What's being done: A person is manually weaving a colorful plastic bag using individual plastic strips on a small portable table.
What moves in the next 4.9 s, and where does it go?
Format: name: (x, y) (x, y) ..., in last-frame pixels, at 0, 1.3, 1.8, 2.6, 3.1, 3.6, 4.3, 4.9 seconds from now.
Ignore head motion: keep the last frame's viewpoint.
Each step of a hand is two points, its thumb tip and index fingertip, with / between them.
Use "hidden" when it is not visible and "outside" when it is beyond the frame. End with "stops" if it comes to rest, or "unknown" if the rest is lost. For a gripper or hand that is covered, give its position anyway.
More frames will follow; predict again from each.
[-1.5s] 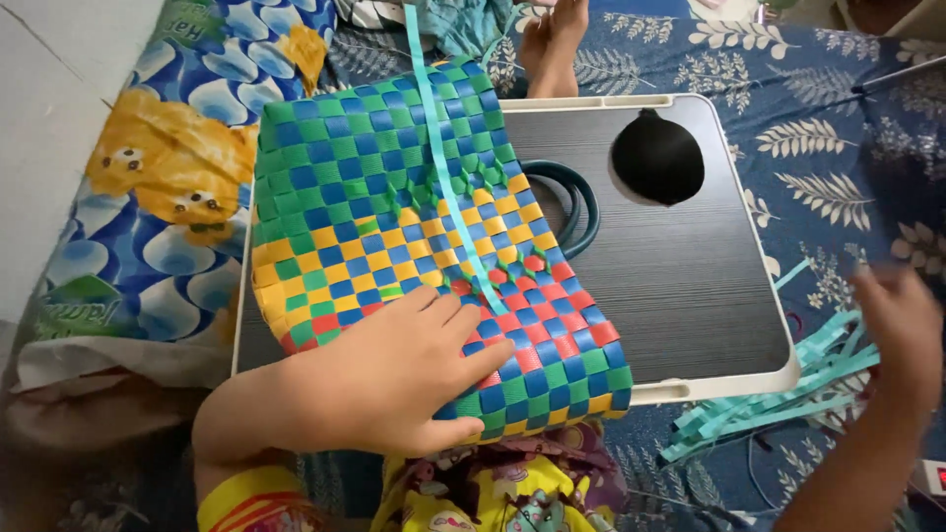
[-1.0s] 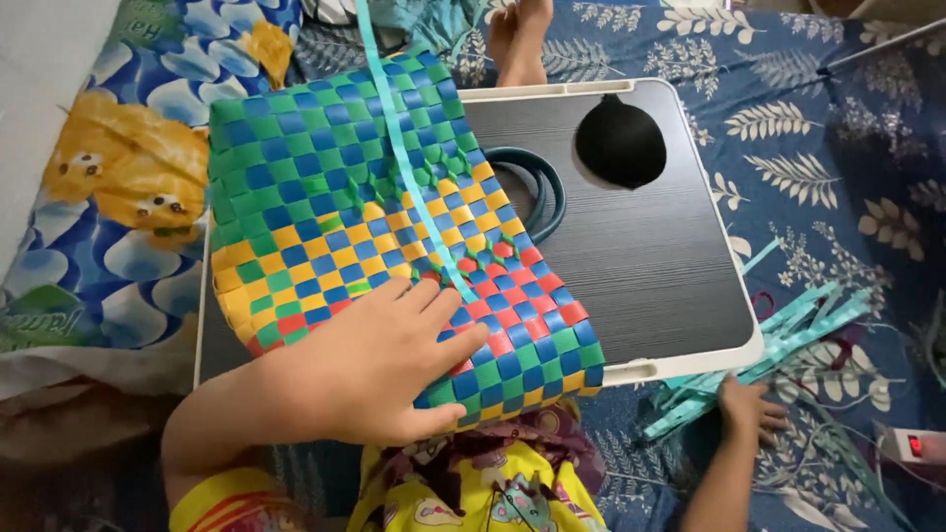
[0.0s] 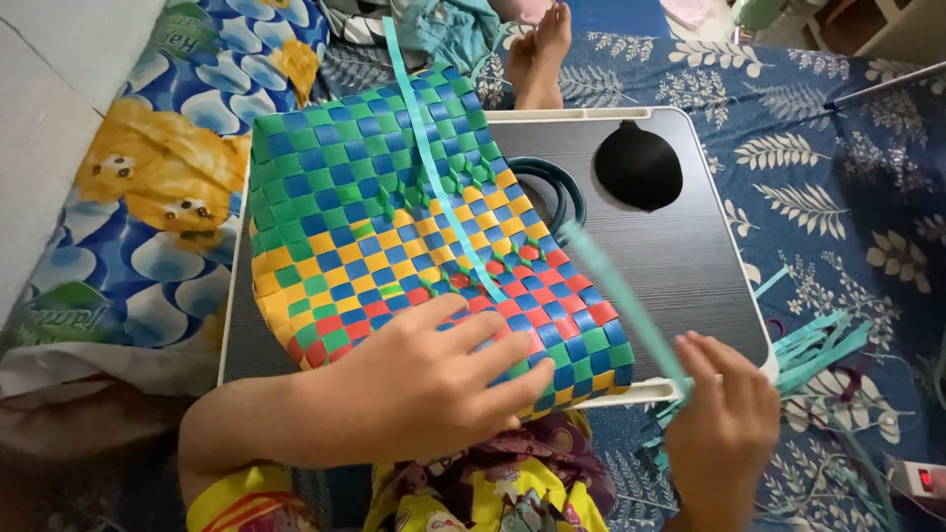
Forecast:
turquoise plastic strip: (633, 315) (552, 392) (565, 395) (571, 430) (581, 403) (610, 412) (596, 435) (659, 412)
left hand: (525, 413)/(537, 374) (510, 347)/(520, 345) (517, 335)/(518, 337) (524, 363)/(523, 357) (517, 350)/(526, 338) (509, 333)/(503, 342) (517, 332)/(487, 340) (501, 420)/(476, 358)
right hand: (699, 362)/(688, 344) (590, 437)/(624, 431) (532, 479)/(505, 477) (562, 480)/(594, 425) (614, 436)/(579, 410) (650, 465)/(617, 431) (574, 440)/(574, 407) (636, 391)/(628, 380)

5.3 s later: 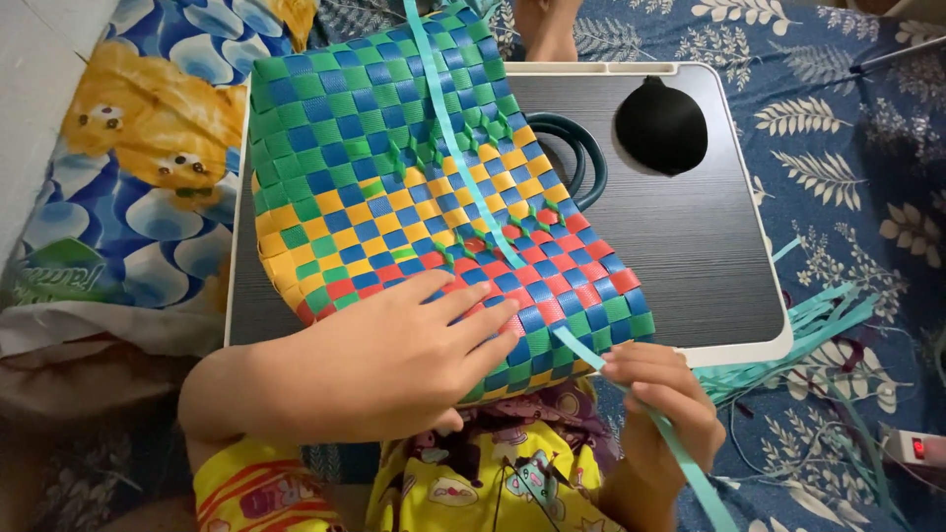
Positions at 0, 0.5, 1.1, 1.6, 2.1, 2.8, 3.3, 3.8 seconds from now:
turquoise plastic strip: (662, 426) (631, 430) (621, 431) (614, 413) (603, 398) (578, 385) (566, 361) (556, 325)
left hand: (459, 428)/(513, 332) (469, 393)/(515, 329) (467, 397)/(507, 331) (458, 406)/(511, 334) (455, 409)/(508, 335) (472, 387)/(510, 332) stops
right hand: (632, 395)/(632, 391) (580, 373)/(568, 357) (575, 357)/(552, 346) (567, 364)/(568, 354) (585, 388)/(590, 385) (566, 358)/(572, 359) (571, 353)/(574, 361) (576, 354)/(574, 354)

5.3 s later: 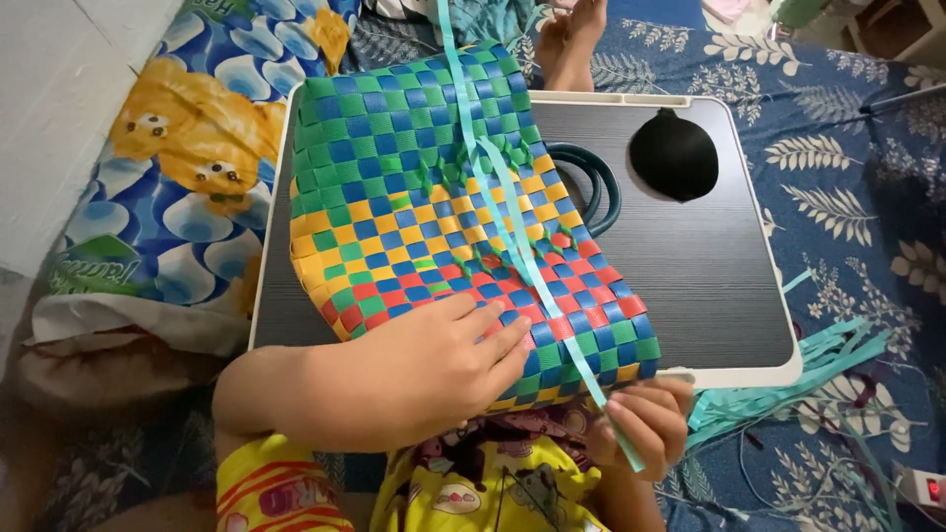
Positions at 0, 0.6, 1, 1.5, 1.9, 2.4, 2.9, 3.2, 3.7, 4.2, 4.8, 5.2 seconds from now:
turquoise plastic strip: (541, 293) (516, 256) (501, 225) (506, 217) (517, 212) (493, 203) (500, 190) (495, 187) (499, 179) (504, 178) (516, 175) (493, 159)
right hand: (603, 417)/(605, 400) (600, 410)/(608, 402) (589, 368)/(588, 368) (578, 379)/(576, 378) (573, 371)/(576, 367) (579, 352)/(588, 348) (569, 341)/(593, 324) (573, 344)/(572, 304) (570, 333)/(582, 302) (563, 308)/(556, 272) (546, 283)/(538, 252) (544, 286)/(533, 266)

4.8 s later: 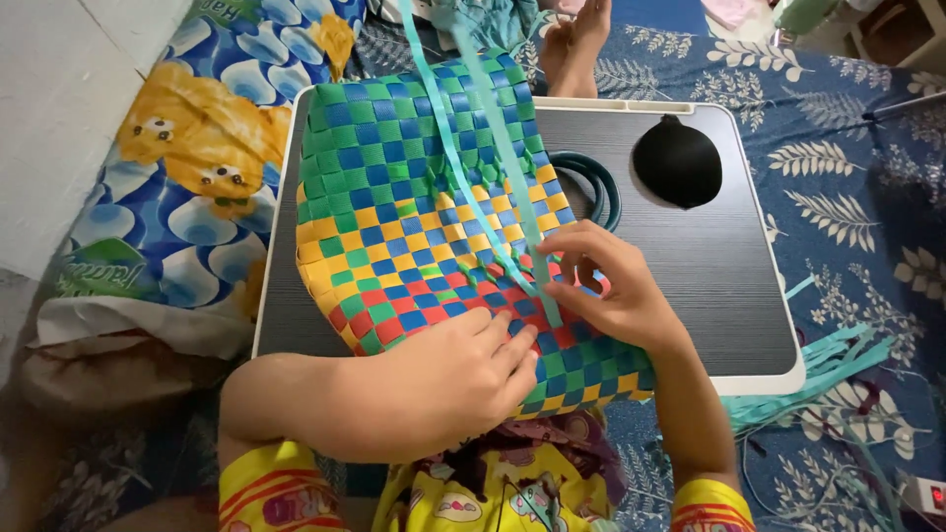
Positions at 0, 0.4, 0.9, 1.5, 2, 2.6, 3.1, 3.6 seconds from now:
turquoise plastic strip: (516, 177) (493, 161) (471, 183) (501, 179) (515, 170) (476, 187) stops
multicolored woven plastic bag: (458, 241) (459, 239) (459, 238) (458, 237) (459, 238) (458, 239) (461, 234) (482, 226)
left hand: (498, 408)/(532, 356) (495, 410)/(535, 356) (489, 411)/(533, 356) (498, 404)/(537, 360) (497, 411)/(536, 360) (496, 405)/(533, 360) (505, 385)/(534, 354) (531, 486)/(590, 495)
right hand: (546, 285)/(538, 254) (544, 288)/(533, 268) (537, 285)/(518, 263) (549, 291)/(530, 259) (559, 306)/(537, 272) (539, 306)/(519, 269) (601, 265)/(586, 240) (826, 300)/(812, 286)

